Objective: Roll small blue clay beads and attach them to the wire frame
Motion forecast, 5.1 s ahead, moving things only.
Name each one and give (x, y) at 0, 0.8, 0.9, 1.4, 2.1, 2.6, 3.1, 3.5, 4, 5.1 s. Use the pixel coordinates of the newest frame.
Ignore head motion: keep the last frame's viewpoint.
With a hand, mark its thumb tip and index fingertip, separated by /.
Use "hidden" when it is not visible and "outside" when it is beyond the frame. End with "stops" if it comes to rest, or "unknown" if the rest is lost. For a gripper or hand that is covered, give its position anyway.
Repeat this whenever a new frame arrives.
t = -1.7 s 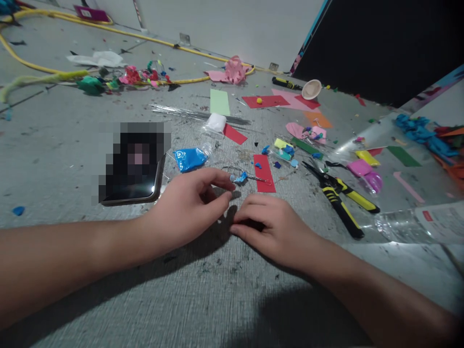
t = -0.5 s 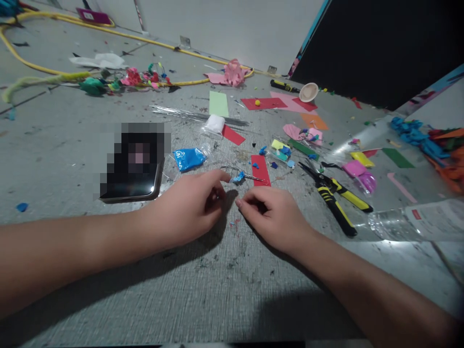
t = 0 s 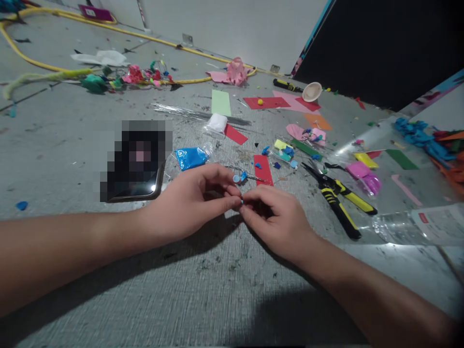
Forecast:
left hand: (243, 201)/(237, 186) (239, 201)/(236, 190) (238, 200)/(235, 190) (229, 198)/(228, 193) (232, 195)/(224, 195) (230, 194)/(226, 193) (230, 195)/(227, 193) (230, 195)/(227, 195) (230, 194)/(228, 195) (236, 203)/(239, 197)
right hand: (241, 207)/(240, 211) (255, 201)/(259, 217) (246, 209)/(249, 222) (235, 226)/(235, 237) (240, 213)/(231, 217) (231, 222)/(238, 229) (232, 220)/(234, 224) (236, 207)/(241, 211) (234, 215)/(244, 216) (253, 185)/(254, 191)

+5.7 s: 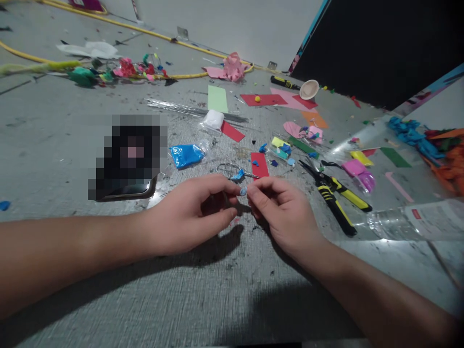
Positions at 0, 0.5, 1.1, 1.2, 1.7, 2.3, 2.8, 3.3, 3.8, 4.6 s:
small light blue clay bead: (243, 191) (241, 190) (239, 188) (239, 188) (239, 188) (235, 181) (236, 183) (236, 184) (236, 185) (241, 192)
left hand: (237, 214)/(242, 205) (237, 210)/(242, 204) (237, 204)/(238, 200) (237, 203)/(238, 199) (236, 203)/(237, 201) (234, 197)/(235, 194) (235, 198)/(235, 195) (232, 197)/(234, 194) (234, 198)/(234, 195) (236, 207)/(237, 208)
right hand: (245, 189)/(247, 195) (250, 184)/(253, 190) (247, 186)/(257, 196) (249, 186)/(259, 199) (243, 198)/(248, 202) (234, 205)/(233, 210) (232, 212)/(236, 208) (239, 216)/(252, 226) (243, 216)/(241, 223) (244, 193)/(244, 196)

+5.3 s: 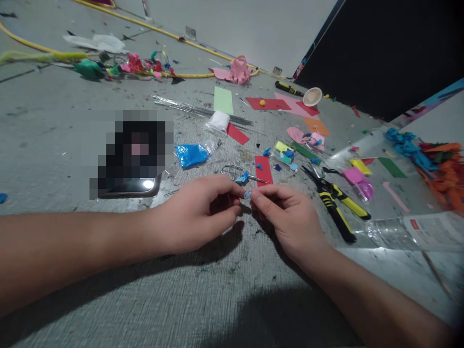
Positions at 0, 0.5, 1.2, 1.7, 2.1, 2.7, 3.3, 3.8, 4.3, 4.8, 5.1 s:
small light blue clay bead: (246, 195) (247, 195) (247, 196) (248, 199) (249, 199) (242, 208) (234, 218) stops
left hand: (241, 210)/(245, 210) (242, 211)/(246, 209) (242, 214)/(246, 212) (241, 217)/(246, 218) (241, 217)/(249, 217) (240, 206)/(245, 203) (224, 195)/(220, 193) (234, 196)/(241, 200) (237, 200)/(250, 200) (237, 197)/(249, 199) (237, 195)/(245, 200)
right hand: (248, 196)/(249, 200) (247, 197)/(247, 198) (244, 201)/(248, 199) (238, 206)/(248, 200) (240, 205)/(251, 200) (248, 201)/(248, 206) (239, 217)/(238, 225) (246, 206)/(241, 206) (245, 207)/(241, 209) stops

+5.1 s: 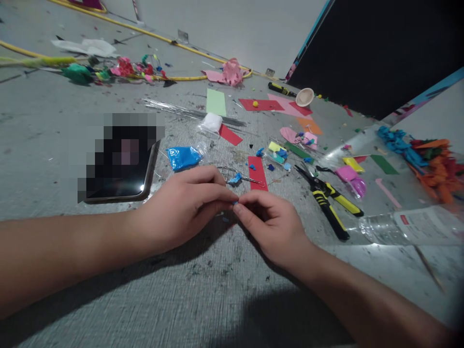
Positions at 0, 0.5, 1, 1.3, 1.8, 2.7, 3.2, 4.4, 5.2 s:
left hand: (228, 197)/(237, 201) (229, 202)/(239, 208) (228, 196)/(228, 200) (224, 196)/(228, 199) (233, 216)/(236, 224) (231, 212)/(232, 224) (231, 216)/(227, 228) (225, 228)/(218, 235) (235, 216)/(232, 228)
right hand: (234, 209)/(233, 211) (235, 211)/(234, 218) (245, 191)/(244, 195) (240, 195)/(243, 204) (240, 222)/(228, 223) (238, 223)/(228, 226) (237, 224)/(233, 222) (229, 229)/(233, 229) (240, 213)/(242, 212)

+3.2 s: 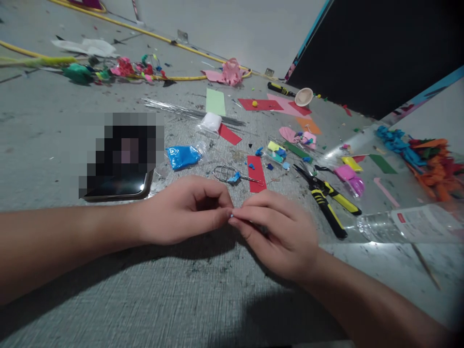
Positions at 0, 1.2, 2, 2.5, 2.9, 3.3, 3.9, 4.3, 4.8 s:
small light blue clay bead: (232, 216) hidden hidden hidden hidden hidden hidden hidden (235, 200)
left hand: (230, 214)/(226, 226) (224, 226)/(216, 233) (234, 214)/(231, 226) (225, 209)/(225, 214) (226, 221)/(224, 222) (234, 207)/(234, 217) (234, 200)/(235, 212) (232, 201)/(236, 212) (239, 214)/(239, 212)
right hand: (236, 222)/(232, 219) (228, 226)/(231, 226) (238, 211)/(241, 209) (243, 204)/(244, 211) (237, 211)/(237, 209) (245, 211)/(241, 209) (238, 223)/(230, 215) (240, 219)/(231, 208) (242, 215)/(234, 205)

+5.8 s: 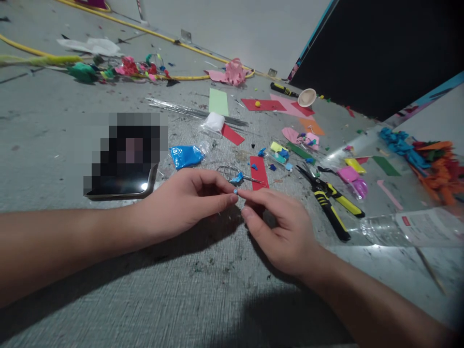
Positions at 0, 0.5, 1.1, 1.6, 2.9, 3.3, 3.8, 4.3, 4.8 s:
small light blue clay bead: (236, 191) (235, 194) (236, 191) (238, 196) (243, 206) stops
left hand: (242, 198)/(237, 202) (242, 201)/(233, 206) (240, 202)/(241, 203) (240, 206)/(240, 213) (243, 208)/(240, 211) (245, 216)/(240, 220) stops
right hand: (246, 211)/(233, 200) (244, 212)/(233, 206) (243, 211)/(231, 203) (251, 211)/(236, 207) (247, 211)/(248, 226) (245, 213)/(246, 228) (245, 214)/(248, 231) stops

